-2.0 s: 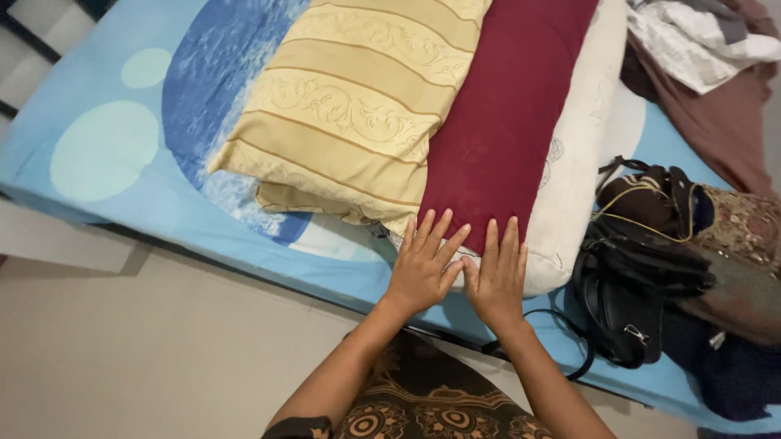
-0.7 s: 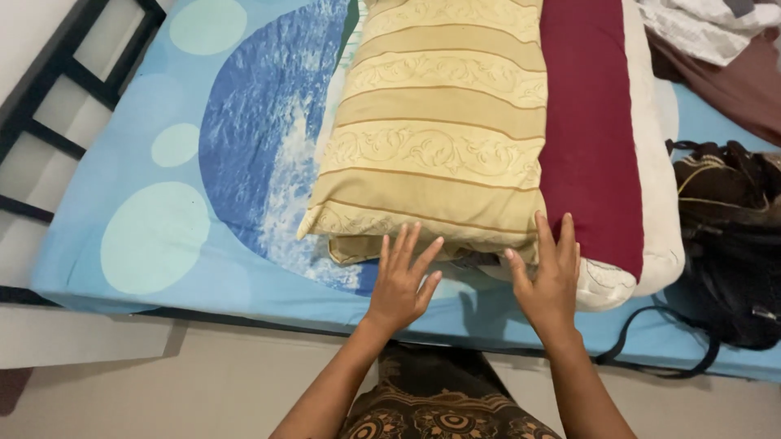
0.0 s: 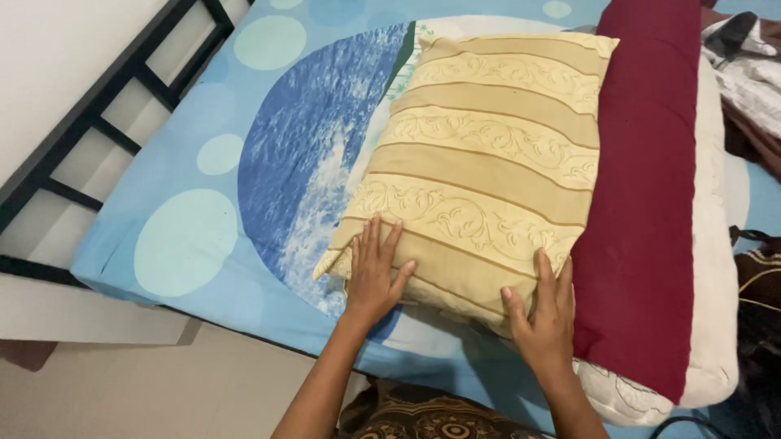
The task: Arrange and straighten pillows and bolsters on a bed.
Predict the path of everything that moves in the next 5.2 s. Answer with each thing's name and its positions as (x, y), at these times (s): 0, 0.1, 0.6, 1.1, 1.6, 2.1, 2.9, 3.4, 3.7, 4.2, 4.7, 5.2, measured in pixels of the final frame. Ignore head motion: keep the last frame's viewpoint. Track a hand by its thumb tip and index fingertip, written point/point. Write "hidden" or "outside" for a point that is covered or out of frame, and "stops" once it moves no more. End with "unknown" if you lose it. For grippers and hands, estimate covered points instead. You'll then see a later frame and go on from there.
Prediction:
yellow striped pillow: (482, 168) (482, 168) (469, 159) (486, 156) (480, 158) (476, 170) (364, 190) (257, 198) (223, 195) (248, 177) (243, 160) (244, 162)
left hand: (414, 263)/(397, 222) (412, 259)/(394, 216) (380, 226)/(365, 188) (383, 214)/(367, 176) (388, 213)/(369, 174) (387, 198)/(383, 187) (258, 209)/(267, 204) (163, 210)/(176, 206) (133, 207)/(146, 203) (168, 197)/(176, 194) (201, 223)/(182, 191) (207, 263)/(203, 217)
right hand: (506, 288)/(542, 250) (505, 284)/(539, 248) (517, 256)/(546, 234) (536, 246)/(573, 236) (543, 228)/(574, 228) (527, 238)/(540, 231) (417, 256)/(427, 247) (315, 254)/(324, 246) (281, 242)/(289, 233) (296, 226)/(305, 222) (281, 232)/(314, 198) (269, 272)/(292, 215)

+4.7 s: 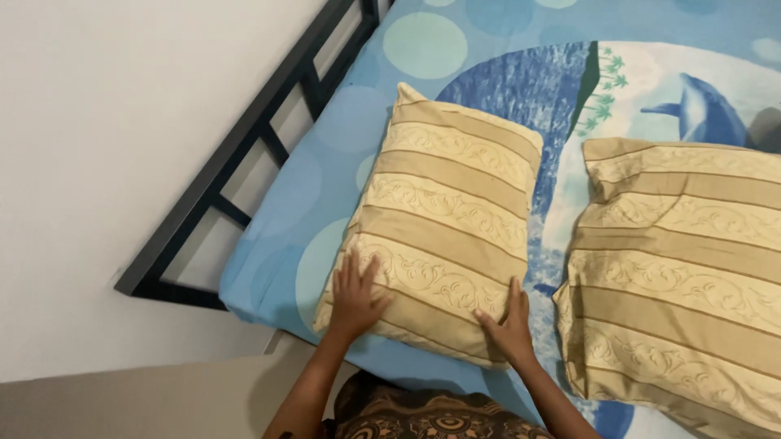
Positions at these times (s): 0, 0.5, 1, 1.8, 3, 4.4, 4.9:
yellow striped pillow: (439, 223) (439, 225) (439, 221) (419, 152) (415, 132) (422, 102) (425, 88)
left hand: (393, 296)/(374, 256) (398, 343)/(405, 295) (384, 326)/(398, 291) (368, 237)/(379, 201) (373, 223)/(373, 182) (385, 180)/(390, 144) (392, 164)/(394, 129)
right hand: (476, 313)/(517, 276) (458, 356)/(496, 298) (454, 335)/(481, 287) (427, 250)/(450, 201) (421, 235)/(446, 190) (425, 180)/(416, 150) (428, 164)/(421, 134)

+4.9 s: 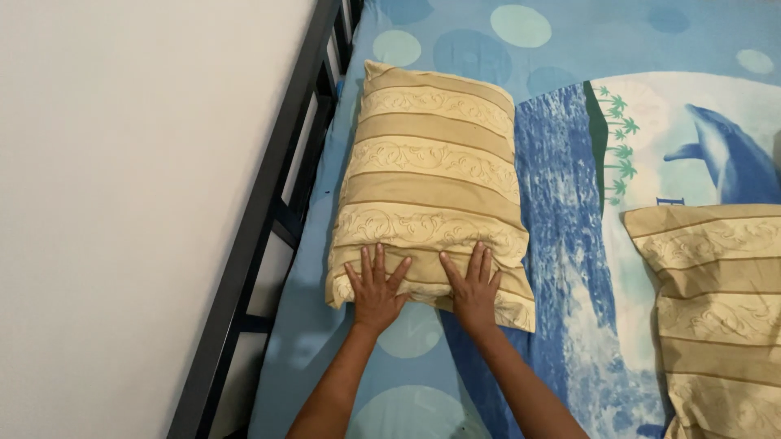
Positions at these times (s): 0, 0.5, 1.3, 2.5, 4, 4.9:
yellow striped pillow: (432, 189) (439, 180) (443, 175) (436, 135) (455, 135) (455, 135)
left hand: (411, 293)/(408, 256) (433, 290)/(420, 235) (439, 263)/(423, 217) (433, 209)/(420, 168) (445, 239)/(436, 197) (464, 427)/(459, 378)
right hand: (459, 283)/(444, 251) (447, 291)/(445, 241) (449, 273)/(445, 220) (445, 214)/(439, 170) (473, 257)/(480, 198) (511, 430)/(524, 363)

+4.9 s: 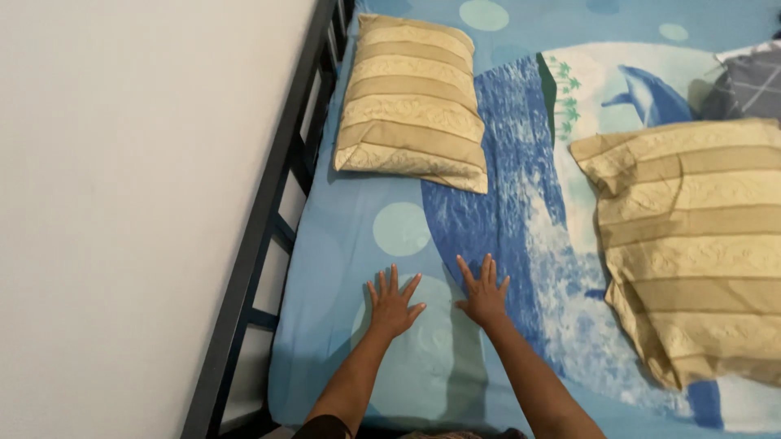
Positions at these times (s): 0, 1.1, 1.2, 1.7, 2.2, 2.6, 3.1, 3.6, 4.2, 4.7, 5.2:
yellow striped pillow: (702, 244) (702, 244) (702, 244) (702, 244) (702, 244) (702, 244) (702, 244) (724, 254) (725, 262) (682, 260) (662, 263)
left hand: (424, 305)/(419, 273) (449, 332)/(445, 297) (458, 332)/(456, 297) (533, 338)/(530, 298) (603, 345)/(589, 305) (614, 332)/(597, 304) (611, 320)/(608, 317) (620, 299)/(613, 300) (638, 302)/(625, 293) (629, 291)/(602, 257) (617, 279)/(577, 246)
right hand: (456, 308)/(460, 256) (489, 342)/(510, 296) (501, 340)/(521, 297) (573, 331)/(594, 288) (629, 313)/(649, 280) (633, 307)/(657, 283) (653, 300)/(656, 294) (672, 280)/(679, 271) (665, 283)/(678, 273) (670, 281)/(698, 266) (686, 270)/(726, 258)

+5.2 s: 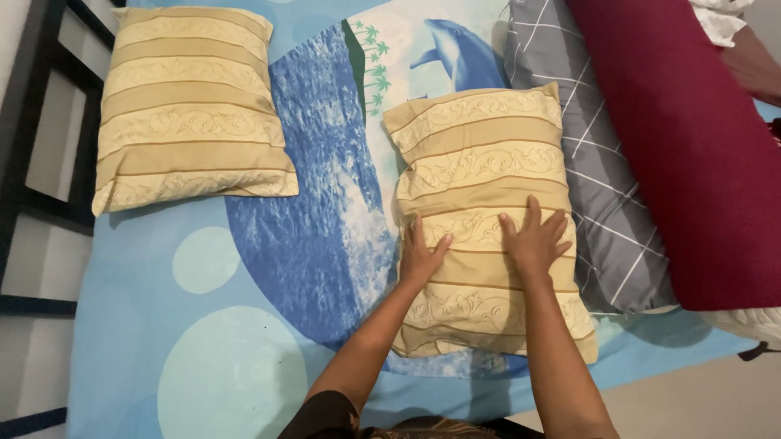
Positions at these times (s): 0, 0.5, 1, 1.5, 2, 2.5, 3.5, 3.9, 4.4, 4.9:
yellow striped pillow: (483, 213) (485, 219) (469, 228) (439, 251) (408, 257) (407, 260) (349, 301) (270, 314) (181, 355) (180, 344)
left hand: (451, 238)/(415, 213) (453, 241)/(410, 215) (432, 244)/(393, 216) (402, 267)/(363, 236) (372, 261)/(329, 233) (362, 242)/(319, 228) (279, 279)/(278, 271) (190, 311)/(190, 300) (109, 354)/(112, 346) (118, 351)/(119, 340)
right hand: (500, 217)/(535, 197) (522, 215)/(574, 204) (501, 224)/(544, 219) (472, 247)/(511, 240) (443, 251)/(491, 233) (460, 238)/(479, 232) (419, 281)/(420, 272) (352, 295)/(358, 278) (269, 318)/(286, 301) (263, 310)/(284, 292)

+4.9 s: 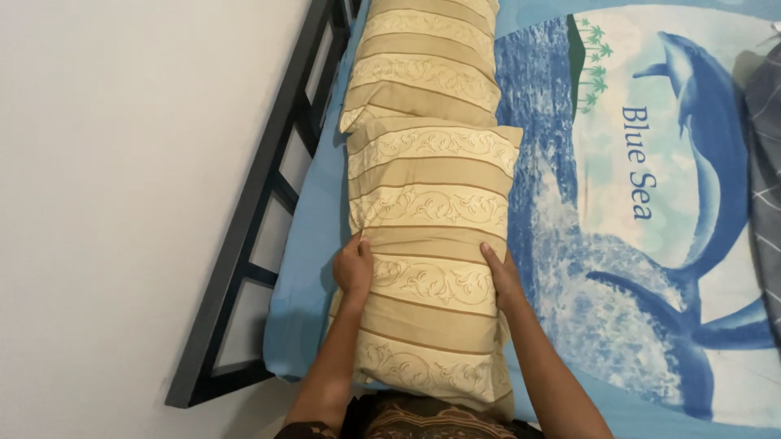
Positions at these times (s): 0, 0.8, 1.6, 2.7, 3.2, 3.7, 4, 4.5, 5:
yellow striped pillow: (427, 246) (424, 248) (458, 252) (541, 146) (526, 91) (504, 102) (505, 104) (503, 111) (509, 107)
left hand: (366, 238)/(362, 230) (362, 292)/(340, 277) (404, 317)/(400, 304) (474, 217)/(467, 206) (467, 153)/(461, 142) (455, 155)/(443, 145) (469, 180)/(428, 139) (475, 229)/(482, 187) (481, 208)/(484, 169)
right hand: (483, 244)/(489, 237) (471, 314)/(491, 298) (503, 332)/(509, 314) (584, 230)/(586, 214) (563, 159)/(570, 146) (542, 155)/(552, 146) (543, 159)/(556, 147) (542, 161)/(580, 136) (499, 224)/(529, 176)

